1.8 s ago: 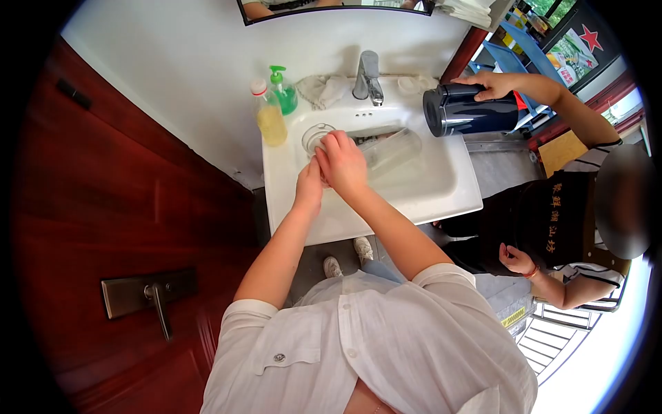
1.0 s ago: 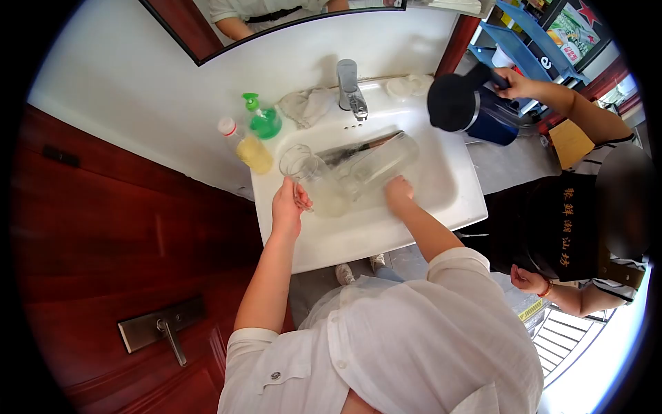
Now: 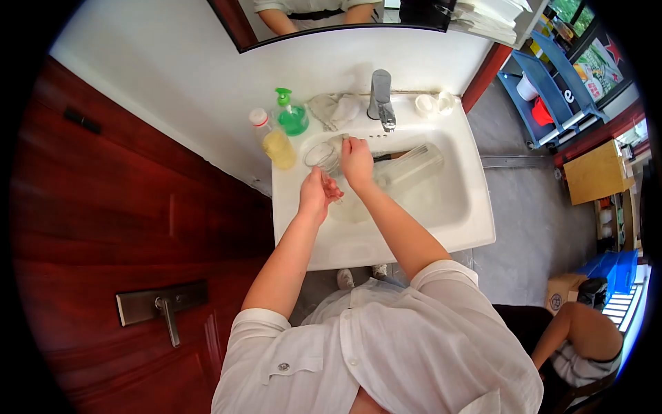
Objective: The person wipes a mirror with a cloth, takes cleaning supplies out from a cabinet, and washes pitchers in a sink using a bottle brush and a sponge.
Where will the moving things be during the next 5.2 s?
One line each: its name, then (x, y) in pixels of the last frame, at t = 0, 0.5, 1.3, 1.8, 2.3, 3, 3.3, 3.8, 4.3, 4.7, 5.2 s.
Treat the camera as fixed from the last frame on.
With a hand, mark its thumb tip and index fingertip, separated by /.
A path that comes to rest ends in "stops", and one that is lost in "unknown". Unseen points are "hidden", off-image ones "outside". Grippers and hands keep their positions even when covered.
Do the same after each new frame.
clear glass pitcher: (333, 176) (333, 172) (373, 172) (366, 166) (344, 169) (342, 177) (343, 189) (387, 207) (415, 219) (419, 215) (417, 214)
small white sponge: (342, 141) (339, 184) (367, 167) (380, 158) (359, 156) (355, 172) (353, 177) (388, 199) (427, 208) (408, 186) (432, 185)
left hand: (315, 166)/(327, 178) (319, 170)/(350, 167) (373, 179)/(373, 169) (372, 176)/(369, 178) (348, 171)/(342, 176) (339, 177)/(335, 184) (351, 189)/(346, 192) (397, 219)/(389, 218) (432, 222)/(424, 220) (429, 220)/(426, 217) (434, 215)/(429, 218)
right hand: (343, 144)/(345, 143) (340, 192)/(342, 183) (384, 169)/(385, 161) (390, 156)/(383, 151) (373, 151)/(364, 150) (366, 169)/(360, 170) (363, 182)/(361, 179) (399, 191)/(390, 195) (435, 206)/(435, 203) (415, 187)/(414, 183) (430, 194)/(425, 187)

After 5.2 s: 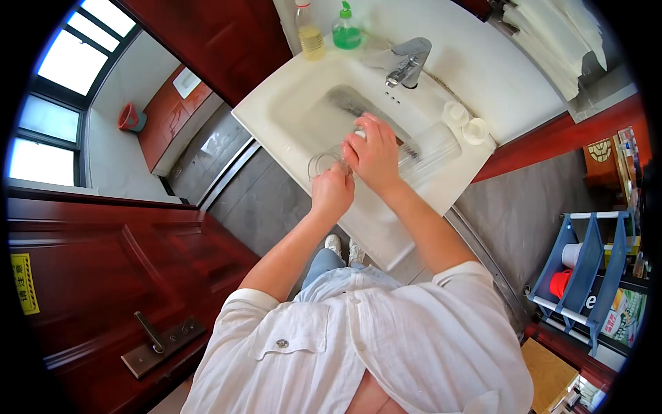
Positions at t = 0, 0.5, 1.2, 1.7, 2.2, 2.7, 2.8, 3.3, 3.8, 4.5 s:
clear glass pitcher: (337, 158) (344, 157) (343, 150) (359, 163) (347, 151) (351, 149) (355, 144) (360, 138) (334, 115) (328, 105)
small white sponge: (359, 136) (366, 157) (337, 146) (347, 161) (335, 151) (349, 173) (348, 162) (344, 134) (357, 112) (357, 106)
left hand: (349, 176)/(344, 174) (346, 177)/(342, 176) (342, 173)/(343, 165) (351, 182)/(354, 166) (347, 174)/(349, 162) (332, 155)/(341, 148) (325, 145)/(340, 145) (339, 145)/(345, 147) (306, 116)/(317, 110) (309, 90)/(315, 98)
right hand: (350, 139)/(351, 129) (368, 137)/(367, 155) (347, 161)/(340, 146) (357, 179)/(351, 167) (349, 169)/(337, 155) (358, 184)/(350, 174) (356, 176)/(351, 164) (349, 154)/(348, 144) (361, 118)/(358, 114) (358, 105)/(362, 105)

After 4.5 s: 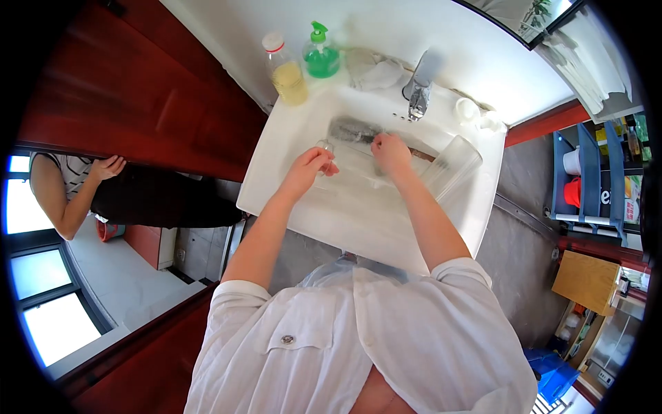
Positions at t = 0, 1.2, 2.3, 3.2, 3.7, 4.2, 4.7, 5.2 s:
clear glass pitcher: (355, 162) (379, 176) (379, 175) (352, 171) (361, 157) (375, 160) (381, 163) (374, 161)
small white sponge: (372, 142) hidden hidden hidden hidden hidden (429, 142) (411, 135)
left hand: (326, 154)/(334, 158) (328, 144)/(339, 155) (329, 138)/(342, 155) (309, 163)/(320, 173) (314, 159)/(326, 169) (329, 168)/(338, 176) (325, 160)/(350, 176) (333, 171)/(348, 180)
right hand: (374, 142)/(376, 138) (334, 150)/(339, 138) (341, 157)/(347, 140) (381, 171)/(387, 155) (377, 165)/(386, 145) (375, 167)/(376, 148) (427, 147)/(436, 131) (394, 164)/(400, 138)

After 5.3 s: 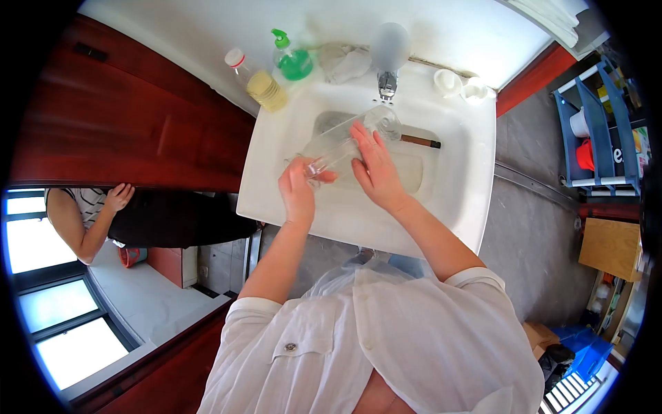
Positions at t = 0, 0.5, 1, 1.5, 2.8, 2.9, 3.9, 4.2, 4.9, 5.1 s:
clear glass pitcher: (346, 143) (347, 148) (339, 146) (324, 164) (316, 158) (314, 167) (338, 178) (352, 172) (345, 175) (355, 175)
small white sponge: (387, 118) (405, 131) (382, 133) (358, 136) hidden hidden (376, 134) (403, 144) (358, 158) (398, 147)
left hand: (300, 160)/(320, 167) (294, 152)/(317, 170) (304, 165)/(317, 179) (307, 187)/(315, 199) (284, 183)/(302, 191) (292, 194)/(307, 200) (324, 211)/(330, 213) (320, 196)/(338, 199) (343, 200)/(343, 206) (323, 196)/(329, 207)
right hand: (358, 162)/(351, 132) (407, 135)/(406, 116) (318, 176)/(310, 139) (366, 145)/(362, 123) (305, 185)/(288, 161) (343, 151)/(337, 126) (378, 142)/(376, 127) (398, 143)/(400, 131) (356, 167)/(357, 146) (399, 144)/(395, 140)

